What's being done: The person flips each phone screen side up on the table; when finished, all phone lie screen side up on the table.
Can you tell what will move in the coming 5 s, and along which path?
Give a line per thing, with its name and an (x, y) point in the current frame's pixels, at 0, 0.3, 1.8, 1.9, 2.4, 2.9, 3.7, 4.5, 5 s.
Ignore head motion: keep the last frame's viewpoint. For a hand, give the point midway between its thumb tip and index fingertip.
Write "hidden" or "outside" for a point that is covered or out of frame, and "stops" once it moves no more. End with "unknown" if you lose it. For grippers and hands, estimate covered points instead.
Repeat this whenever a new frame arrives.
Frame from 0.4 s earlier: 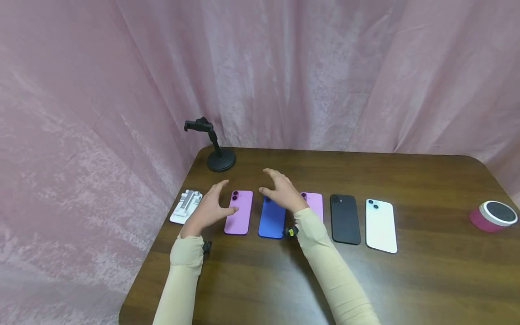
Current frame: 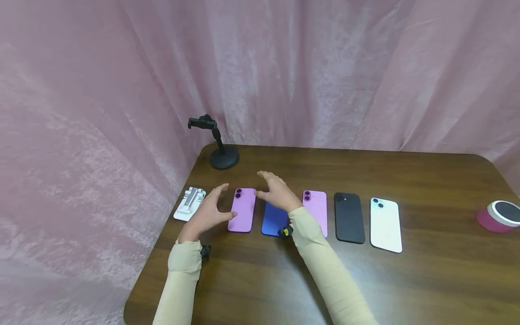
left hand: (230, 198) (229, 204) (233, 217) (233, 217) (234, 217) (234, 217) (235, 219) (241, 211) (239, 212)
right hand: (254, 182) (250, 186) (248, 198) (247, 198) (244, 199) (244, 198) (246, 191) (245, 189) (242, 189)

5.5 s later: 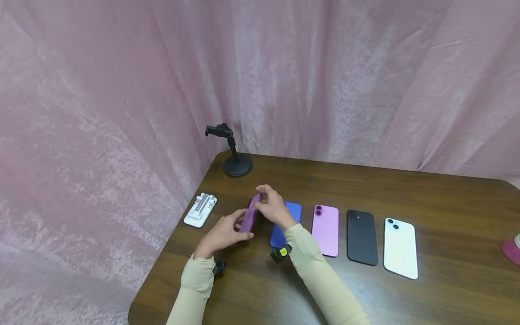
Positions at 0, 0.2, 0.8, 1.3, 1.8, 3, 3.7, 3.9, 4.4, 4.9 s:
left hand: (249, 222) (247, 221) (244, 219) (243, 219) (242, 218) (238, 223) (239, 226) stops
right hand: (252, 196) (252, 195) (248, 200) (247, 202) (245, 205) (256, 209) stops

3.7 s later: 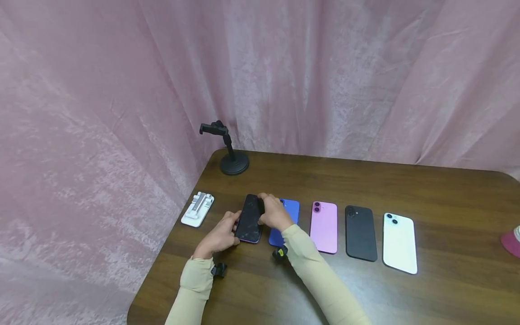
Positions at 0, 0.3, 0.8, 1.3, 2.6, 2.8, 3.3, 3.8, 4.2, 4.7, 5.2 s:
left hand: (237, 225) (238, 226) (239, 227) (240, 227) (259, 220) (265, 219) (275, 226) (279, 231) stops
right hand: (256, 208) (257, 208) (257, 209) (257, 208) (278, 195) (282, 195) (284, 200) (285, 202) stops

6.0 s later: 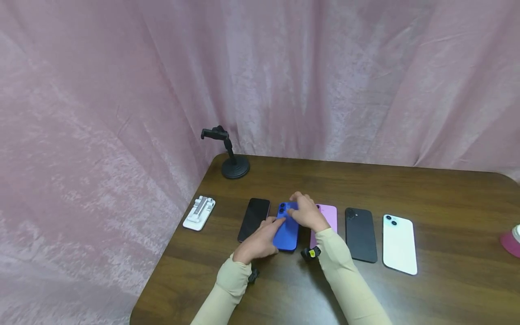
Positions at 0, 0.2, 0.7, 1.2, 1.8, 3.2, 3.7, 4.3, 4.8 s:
left hand: (280, 233) (281, 233) (286, 227) (282, 227) (279, 224) (275, 224) (273, 226) (276, 232) (276, 236)

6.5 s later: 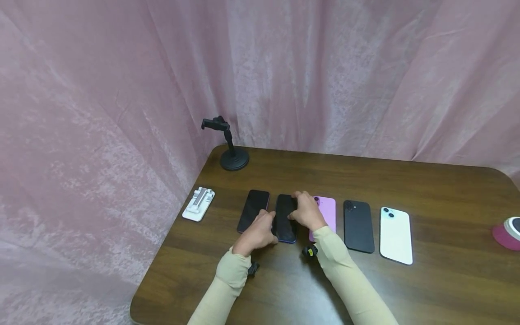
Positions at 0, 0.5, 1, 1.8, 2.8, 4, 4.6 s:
left hand: (274, 226) (276, 224) (285, 206) (301, 207) (316, 224) (312, 224) (311, 223)
right hand: (288, 206) (288, 204) (293, 193) (307, 191) (319, 199) (323, 201) (325, 198)

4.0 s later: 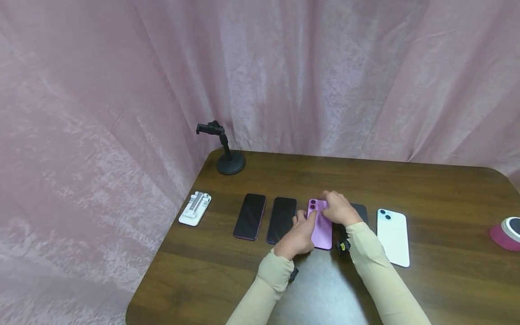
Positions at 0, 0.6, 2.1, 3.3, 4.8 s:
pink smartphone: (320, 224) (320, 223) (313, 216) (308, 214) (314, 223)
right hand: (319, 204) (321, 200) (317, 190) (310, 201) (316, 213)

